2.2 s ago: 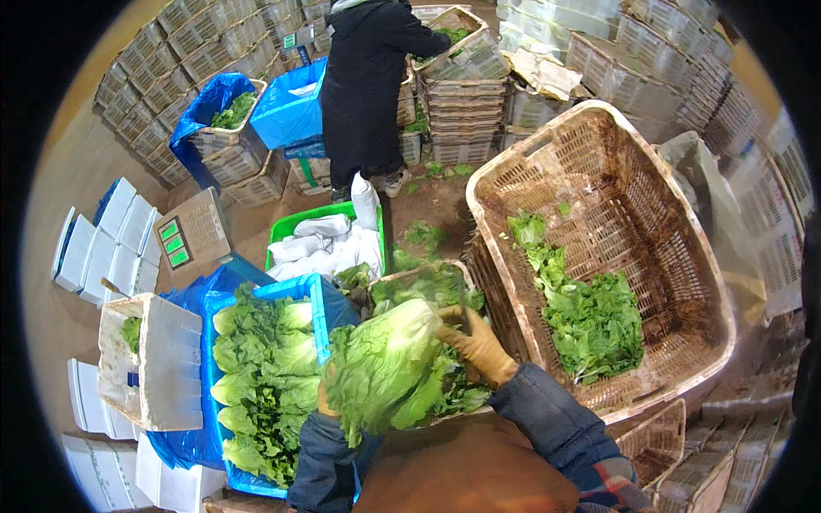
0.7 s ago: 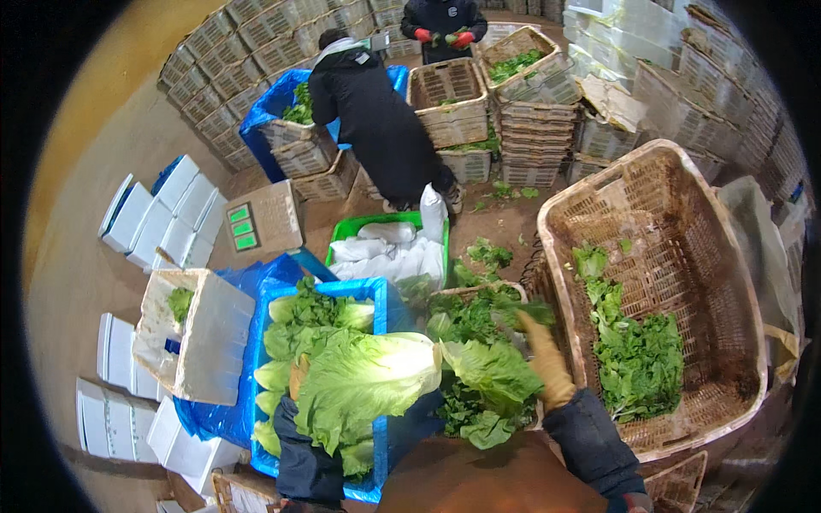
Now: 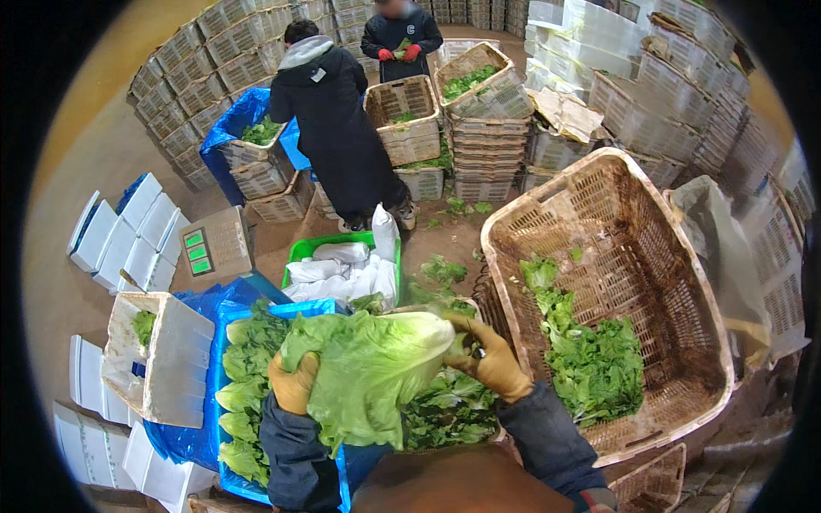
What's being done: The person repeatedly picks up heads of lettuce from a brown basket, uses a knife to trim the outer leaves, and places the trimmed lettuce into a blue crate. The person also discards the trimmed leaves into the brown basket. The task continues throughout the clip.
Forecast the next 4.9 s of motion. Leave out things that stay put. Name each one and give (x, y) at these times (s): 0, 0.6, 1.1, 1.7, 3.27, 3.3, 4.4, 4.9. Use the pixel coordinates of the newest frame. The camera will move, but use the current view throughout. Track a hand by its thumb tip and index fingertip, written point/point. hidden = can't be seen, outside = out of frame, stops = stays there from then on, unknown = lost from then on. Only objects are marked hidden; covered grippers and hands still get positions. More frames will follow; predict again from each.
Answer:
romaine lettuce head: (369, 368) (392, 376) (286, 337) (282, 347) (287, 382) stops
romaine lettuce head: (605, 359) (605, 359) (605, 359) (605, 359) (402, 435) (402, 437) (451, 359) (395, 339)
small knife: (470, 345) hidden hidden (469, 335) (410, 437) (411, 441) hidden hidden
left hand: (312, 357)/(310, 342) (388, 399)/(344, 364) (296, 362)/(289, 315) (272, 369)/(262, 327) (401, 469)/(383, 408) (403, 472)/(384, 411) (392, 369)/(411, 340) (404, 360)/(401, 334)
right hand: (457, 361)/(461, 313) (415, 352)/(396, 338) (338, 327)/(335, 308) (494, 340)/(485, 308) (450, 434)/(433, 400) (449, 435)/(432, 402) (475, 363)/(469, 360) (476, 353)/(477, 316)

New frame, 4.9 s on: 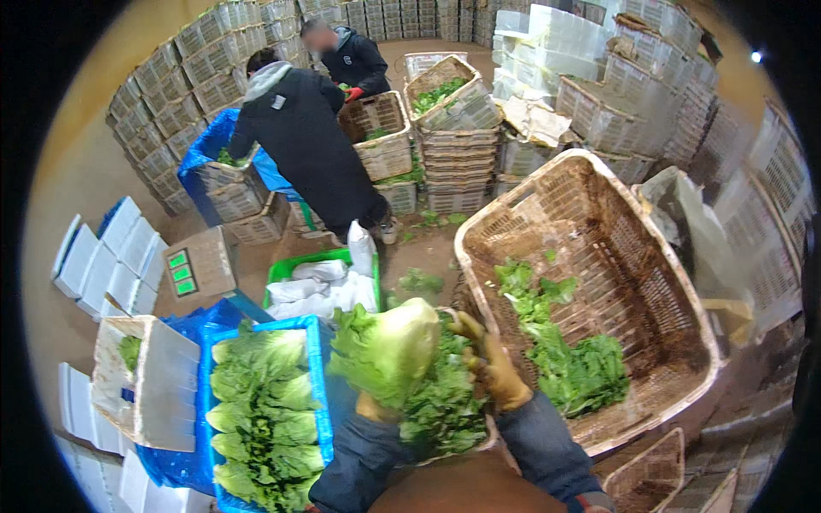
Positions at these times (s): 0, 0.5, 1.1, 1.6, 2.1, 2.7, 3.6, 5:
romaine lettuce head: (385, 350) (391, 366) (309, 437) (284, 417) (294, 397) (276, 401) (261, 398) (261, 398)
romaine lettuce head: (584, 373) (584, 373) (584, 373) (584, 373) (584, 373) (575, 369) (420, 390) (445, 413)
small knife: hidden (431, 383) (364, 404) (410, 342) (306, 378) hidden hidden (502, 361)
left hand: (394, 371)/(390, 345) (413, 401)/(350, 349) (318, 459)/(283, 398) (288, 442)/(267, 384) (293, 412)/(290, 379) (280, 396)/(261, 374) (412, 379)/(422, 363) (361, 354)/(353, 314)
right hand: (465, 363)/(466, 326) (416, 400)/(411, 354) (358, 413)/(340, 405) (414, 363)/(402, 336) (310, 387)/(311, 373) (590, 346)/(598, 323) (484, 458)/(469, 430) (485, 382)/(468, 373)

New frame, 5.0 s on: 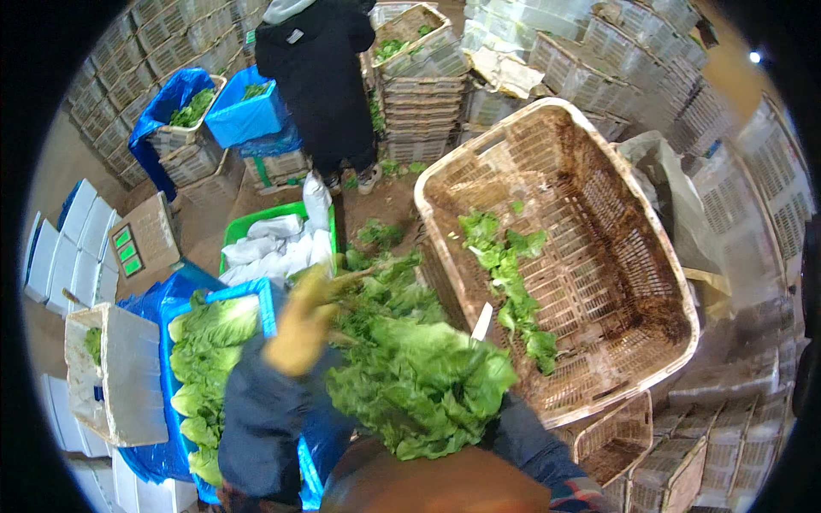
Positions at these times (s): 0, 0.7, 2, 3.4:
romaine lettuce head: (421, 382) (302, 324) (306, 309) (247, 432)
small knife: (481, 324) (427, 304) hidden hidden
left hand: (327, 319)/(316, 273) (273, 336)/(261, 294) (358, 372)/(298, 328) (428, 386)/(420, 361)
right hand: (463, 347)/(444, 336) (415, 330)/(434, 289) (369, 331)/(370, 281) (500, 413)/(481, 410)

